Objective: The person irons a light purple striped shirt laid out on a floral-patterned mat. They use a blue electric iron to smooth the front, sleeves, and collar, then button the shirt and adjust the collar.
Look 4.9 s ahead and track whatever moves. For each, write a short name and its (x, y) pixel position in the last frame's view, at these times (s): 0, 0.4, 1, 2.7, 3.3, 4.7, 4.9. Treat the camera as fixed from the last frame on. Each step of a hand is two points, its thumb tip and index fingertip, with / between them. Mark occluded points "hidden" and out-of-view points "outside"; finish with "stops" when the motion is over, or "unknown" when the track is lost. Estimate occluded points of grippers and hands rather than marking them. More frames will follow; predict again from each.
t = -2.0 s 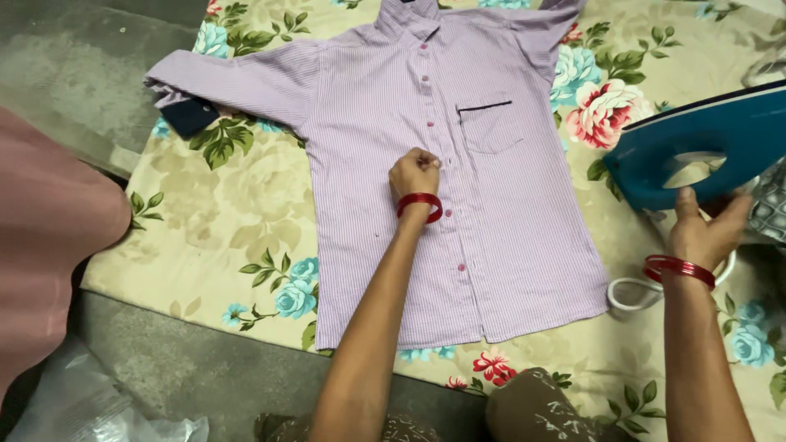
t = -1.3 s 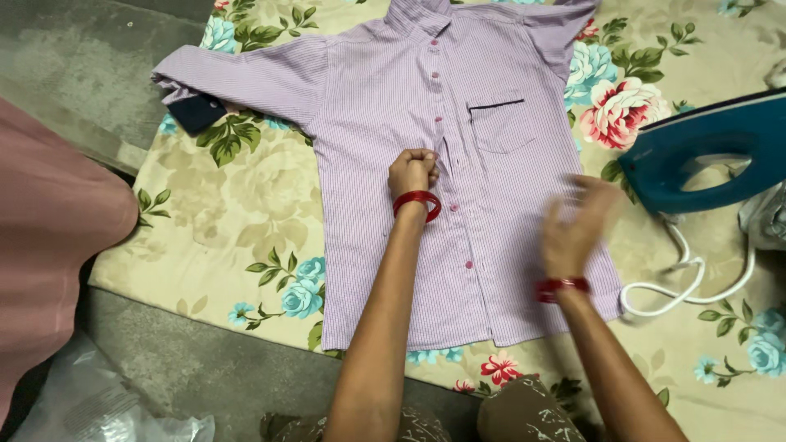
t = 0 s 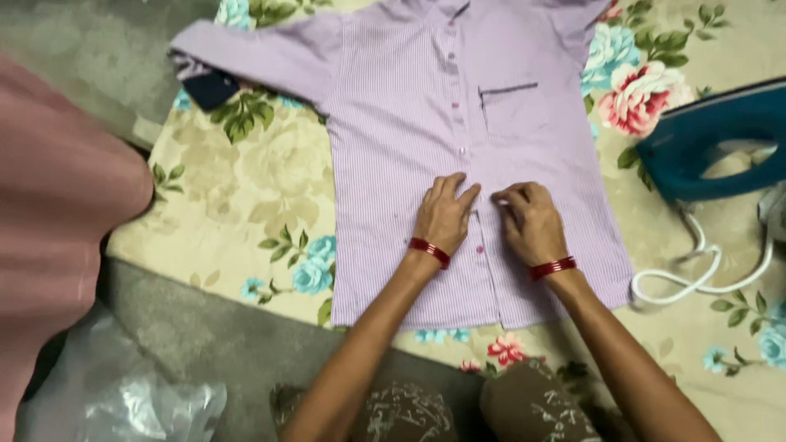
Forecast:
blue electric iron: (722, 145) (722, 145) (722, 145) hidden (411, 218) (359, 272) (346, 261)
left hand: (468, 203)/(478, 183) (493, 322)/(492, 294) (497, 317)/(491, 313) (349, 314)/(337, 304) (334, 315)/(334, 303) (341, 320)/(338, 308) (341, 321)/(337, 311)
right hand: (507, 209)/(499, 195) (507, 293)/(510, 276) (512, 303)/(514, 293) unknown

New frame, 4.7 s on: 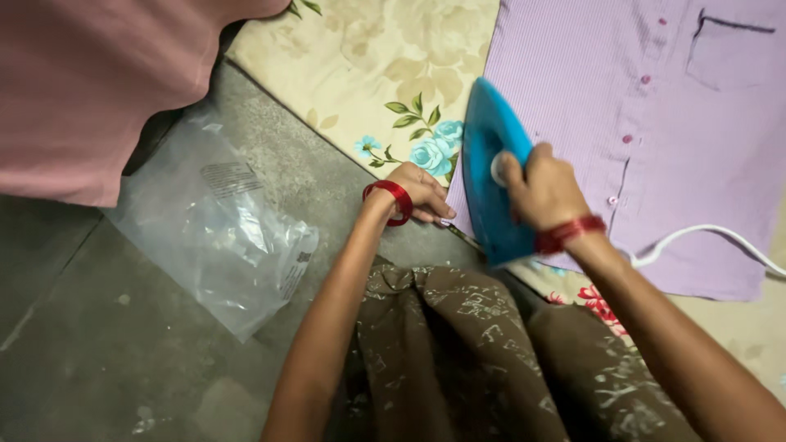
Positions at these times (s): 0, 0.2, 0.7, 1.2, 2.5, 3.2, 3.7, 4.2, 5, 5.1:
blue electric iron: (501, 172) (495, 155) (526, 224) (548, 218) (610, 25) (607, 64) outside outside outside outside
left hand: (448, 214)/(443, 201) (448, 215)/(441, 205) (435, 207)/(432, 197) (425, 192)/(426, 187) (516, 110)/(517, 56) (518, 113)/(519, 59) (523, 111)/(523, 58) (523, 108)/(525, 54) outside outside
right hand: (507, 148)/(535, 163) (497, 134)/(526, 144) (528, 222)/(553, 207) (537, 229)/(567, 212) outside/(633, 17) (626, 20)/(626, 55) outside outside outside outside

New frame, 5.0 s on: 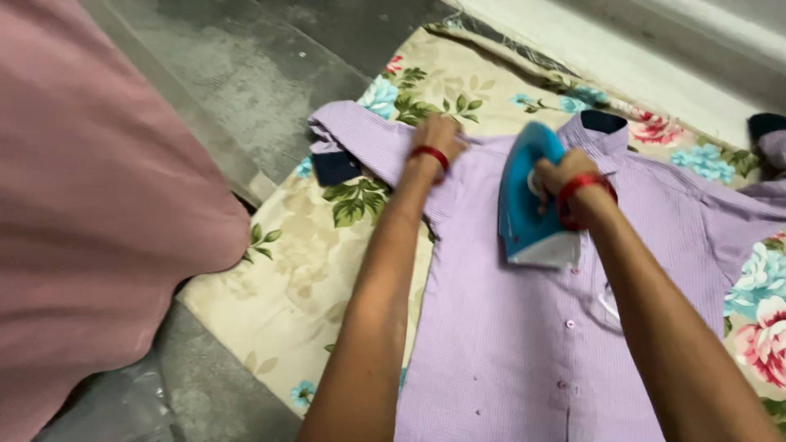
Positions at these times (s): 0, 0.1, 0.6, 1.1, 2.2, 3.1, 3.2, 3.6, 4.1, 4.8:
blue electric iron: (537, 196) (541, 184) (535, 174) (511, 252) (491, 261) (471, 264) (470, 267) (471, 322) (460, 383) (476, 397)
left hand: (467, 144)/(455, 133) (457, 135)/(442, 134) (450, 127)/(437, 132) (450, 128)/(438, 130) (457, 145)/(439, 116) (411, 168)/(417, 177) (396, 182)/(406, 185) (395, 241)/(398, 237) (386, 235)/(393, 236) (426, 390)/(401, 387)
right hand: (543, 170)/(544, 194) (545, 159)/(546, 184) (534, 145)/(542, 167) (503, 227)/(520, 246) (486, 233)/(501, 259) (465, 239)/(480, 265) (464, 244)/(478, 269) (464, 297)/(483, 322) (454, 361)/(479, 373) (469, 373)/(499, 383)

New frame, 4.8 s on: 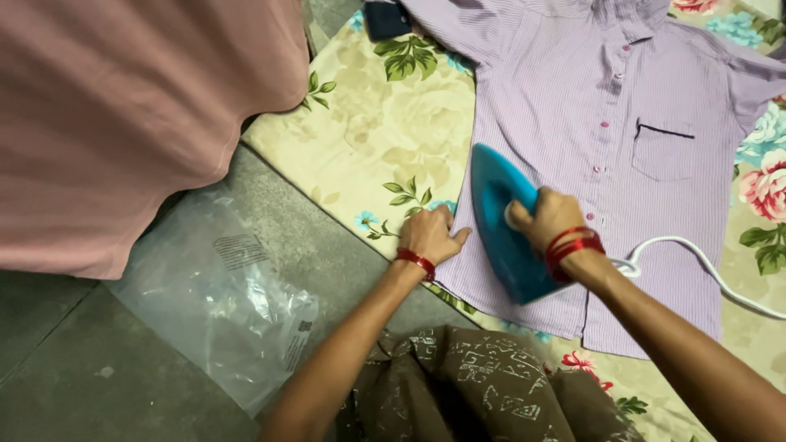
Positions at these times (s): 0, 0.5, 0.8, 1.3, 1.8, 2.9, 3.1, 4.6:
blue electric iron: (516, 223) (572, 136) (550, 188) (556, 136) (572, 66) (570, 180) (573, 174) (588, 195)
left hand: (470, 227)/(447, 228) (461, 235)/(444, 235) (463, 234)/(445, 236) (520, 163)/(500, 117) (504, 160)/(501, 118) (614, 175)/(578, 160) (588, 172)/(569, 153) (571, 184)/(599, 159)
right hand: (513, 201)/(535, 214) (573, 111)/(595, 123) (551, 172)/(575, 181) (557, 117)/(582, 119) (569, 37)/(595, 36) (608, 145)/(592, 154) (626, 186)/(617, 174) (662, 221)/(656, 205)

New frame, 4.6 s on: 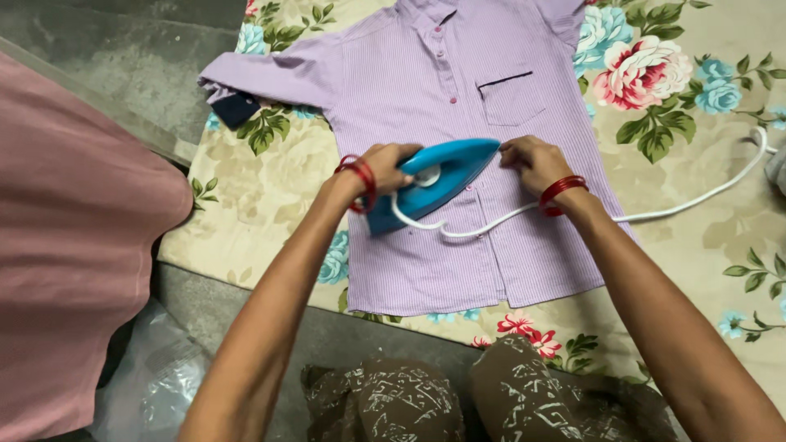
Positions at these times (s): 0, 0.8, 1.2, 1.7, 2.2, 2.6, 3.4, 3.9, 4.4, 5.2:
blue electric iron: (430, 180) (423, 229) (443, 223) (426, 242) (505, 261) (483, 281) (585, 155) (547, 93) (507, 105) (474, 49)
light purple striped shirt: (464, 145) (464, 145) (464, 145) (464, 145) (464, 145) (464, 145) (464, 145) (464, 145) (460, 166) (450, 133)
left hand: (407, 181)/(421, 148) (399, 230)/(417, 194) (422, 226)/(443, 190) (397, 252)/(422, 211) (488, 269)/(511, 239) (457, 290)/(490, 257) (618, 160)/(608, 151) (437, 51)/(445, 41) (429, 23)/(434, 20) (441, 103)/(398, 56)
right hand: (520, 163)/(506, 153) (564, 249)/(549, 235) (579, 255)/(557, 241) (588, 263)/(564, 246) (619, 270)/(598, 254) (618, 273)/(602, 261) (627, 116)/(619, 142) (541, 53)/(560, 66) (503, 73)/(527, 86) (463, 33)/(484, 20)

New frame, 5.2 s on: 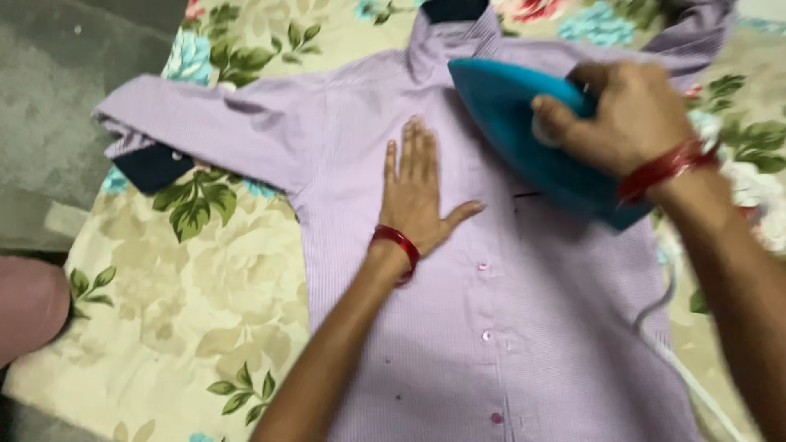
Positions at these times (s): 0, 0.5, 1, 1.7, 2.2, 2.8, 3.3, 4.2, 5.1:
blue electric iron: (550, 138) (551, 119) (598, 101) (636, 75) (764, 19) (654, 193) (635, 289) (585, 247) (450, 272)
left hand: (480, 193)/(428, 116) (493, 206)/(421, 117) (504, 201)/(448, 119) (503, 203)/(449, 122) (495, 199)/(442, 121) (499, 198)/(446, 122) (557, 319)/(503, 231) (510, 304)/(505, 239) (374, 333)/(342, 285)
right hand: (542, 115)/(572, 93) (546, 92)/(575, 54) (594, 59)/(630, 54) (624, 35)/outside outside (661, 142)/(702, 142) (626, 244)/(660, 238) (576, 209)/(609, 202) (430, 228)/(469, 239)

